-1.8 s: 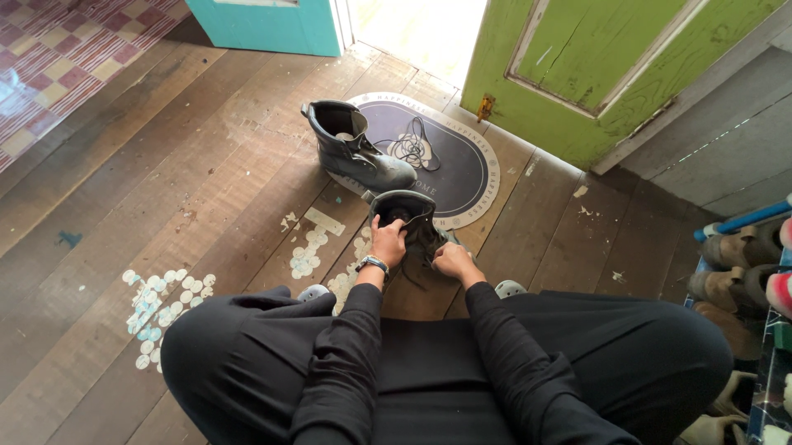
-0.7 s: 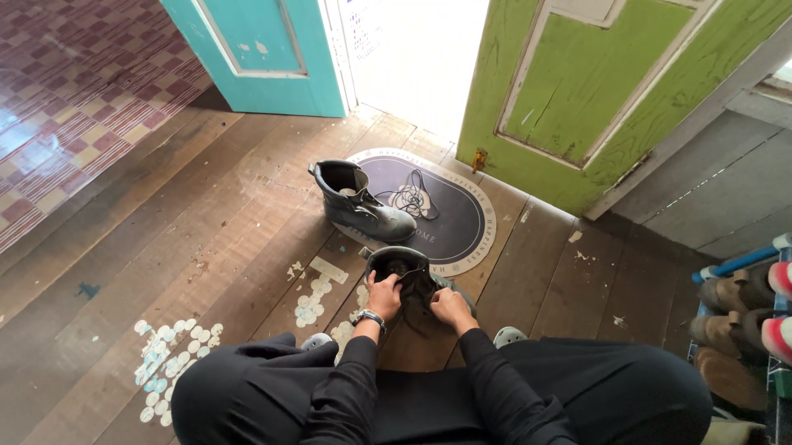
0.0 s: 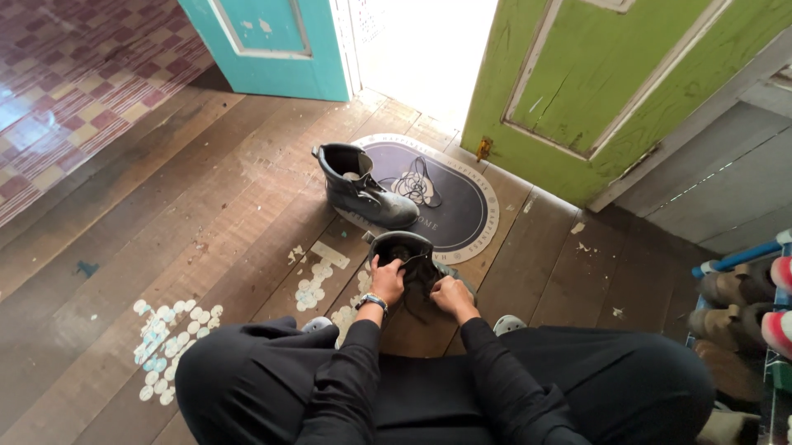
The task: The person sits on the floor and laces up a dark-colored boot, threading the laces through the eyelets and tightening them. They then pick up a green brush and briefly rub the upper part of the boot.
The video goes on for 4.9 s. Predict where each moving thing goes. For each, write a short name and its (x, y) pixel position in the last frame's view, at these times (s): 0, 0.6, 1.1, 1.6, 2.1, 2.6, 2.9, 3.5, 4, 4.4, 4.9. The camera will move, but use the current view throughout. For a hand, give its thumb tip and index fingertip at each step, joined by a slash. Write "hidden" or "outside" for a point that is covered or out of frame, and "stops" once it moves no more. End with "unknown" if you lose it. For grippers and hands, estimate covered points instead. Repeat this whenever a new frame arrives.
dark leather boot: (415, 268) (410, 251) stops
black bootlace: (428, 294) (427, 284) (424, 281) (433, 277) (445, 283) (458, 256) (457, 256) (434, 280) (434, 284) (437, 287) (432, 294)
left hand: (403, 270)/(405, 266) (399, 257)/(401, 253) (395, 257)/(397, 253) (393, 255)/(395, 252) (394, 257)/(396, 254) stops
right hand: (434, 294)/(432, 291) (435, 280)/(432, 279) (428, 281)/(431, 279) (440, 272)/(440, 276) (449, 266)/(446, 272) (480, 243)/(480, 246) (482, 246)/(479, 250) (433, 268)/(437, 266) (438, 287)/(443, 283) (439, 280)/(445, 286) (427, 281)/(423, 283)

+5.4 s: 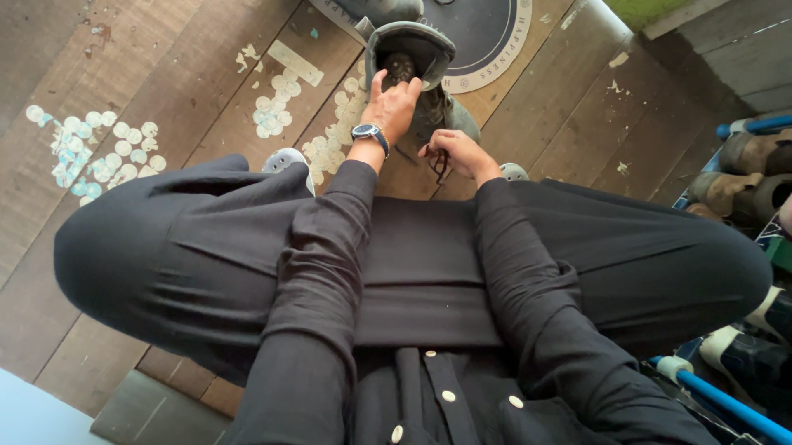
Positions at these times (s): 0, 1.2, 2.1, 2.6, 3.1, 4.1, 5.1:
dark leather boot: (423, 84) (421, 79) (420, 76) (413, 74) (395, 81) stops
black bootlace: (439, 161) (445, 131) (445, 124) (441, 116) (420, 103) (414, 100) (410, 103)
left hand: (405, 98)/(417, 87) (411, 92)/(410, 90) (408, 87)/(407, 85) (391, 75)/(388, 78) (354, 84)/(355, 97) (342, 79)/(342, 91) (340, 79)/(342, 94)
right hand: (433, 142)/(434, 148) (446, 108)/(449, 101) (440, 117)/(440, 118) (437, 96)/(440, 96) (420, 91)/(418, 90) (415, 97)/(411, 91) (405, 105)/(402, 110)

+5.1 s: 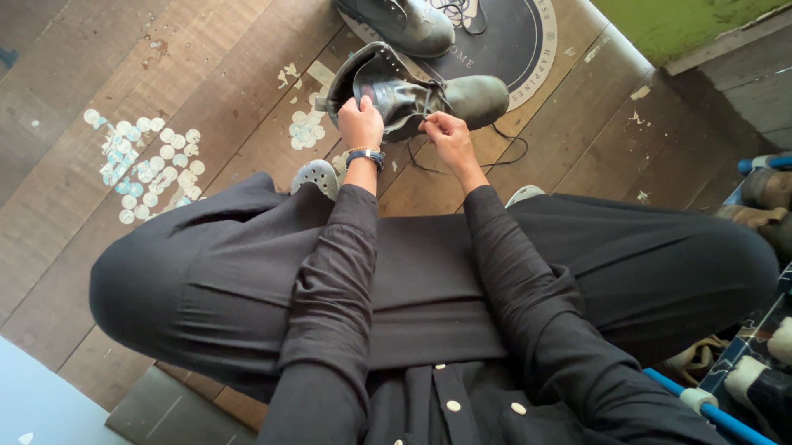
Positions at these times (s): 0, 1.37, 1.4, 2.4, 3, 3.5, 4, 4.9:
dark leather boot: (413, 96) (411, 100) (411, 99) (412, 101) (433, 116) (431, 109) (422, 105) (419, 102)
black bootlace: (431, 121) (439, 118) (439, 118) (445, 115) (463, 137) (457, 131) (445, 125) (448, 123)
left hand: (365, 96)/(365, 110) (367, 98)/(367, 108) (367, 98)/(367, 108) (366, 95)/(359, 92) (430, 96)/(412, 90) (403, 81)/(394, 84) (384, 81)/(376, 82) (379, 80)/(370, 85)
right hand: (426, 123)/(423, 127) (437, 117)/(445, 104) (436, 118)/(443, 106) (445, 113)/(447, 113) (463, 123)/(464, 127) (457, 121)/(454, 124) (441, 124)/(442, 126) (450, 113)/(446, 115)

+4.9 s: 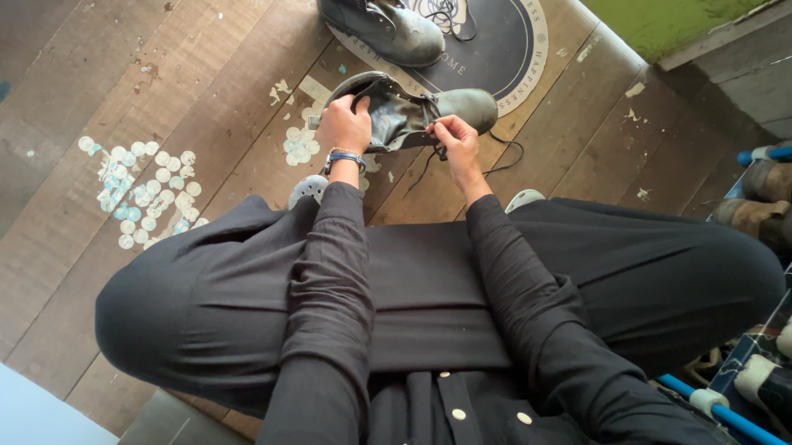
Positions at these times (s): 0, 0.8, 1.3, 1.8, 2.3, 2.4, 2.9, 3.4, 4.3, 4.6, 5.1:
right hand: (437, 124)/(433, 126) (435, 132)/(439, 128) (432, 132)/(435, 133) (433, 135)/(434, 135) (450, 128)/(451, 125) (442, 135)/(443, 133) (439, 133)/(447, 127) (429, 136)/(436, 135) (432, 128)/(436, 139) (436, 122)/(444, 122) (434, 127)/(440, 124)

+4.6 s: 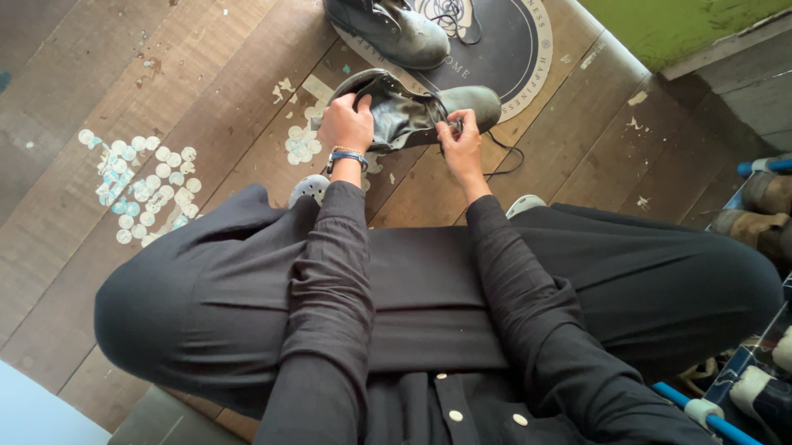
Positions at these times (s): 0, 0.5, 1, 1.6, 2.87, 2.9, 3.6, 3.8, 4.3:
right hand: (441, 123)/(448, 123) (439, 127)/(444, 125) (445, 127)/(448, 128) (432, 134)/(435, 134) (440, 118)/(439, 123) (440, 118)/(440, 123) (438, 128)/(443, 122) stops

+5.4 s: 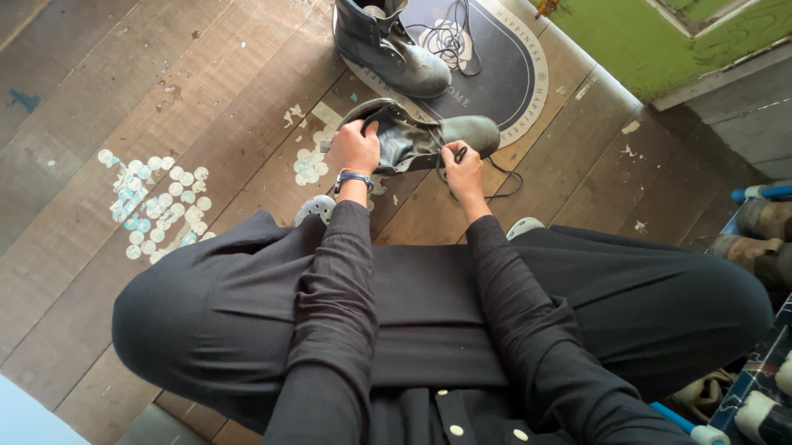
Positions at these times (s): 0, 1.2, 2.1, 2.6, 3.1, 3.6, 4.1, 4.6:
right hand: (445, 148)/(446, 150) (441, 150)/(443, 154) (450, 155)/(443, 157) (442, 146)/(448, 160) (440, 153)/(449, 162) (439, 158)/(440, 156) (442, 160)/(447, 168) (472, 157)/(475, 163)

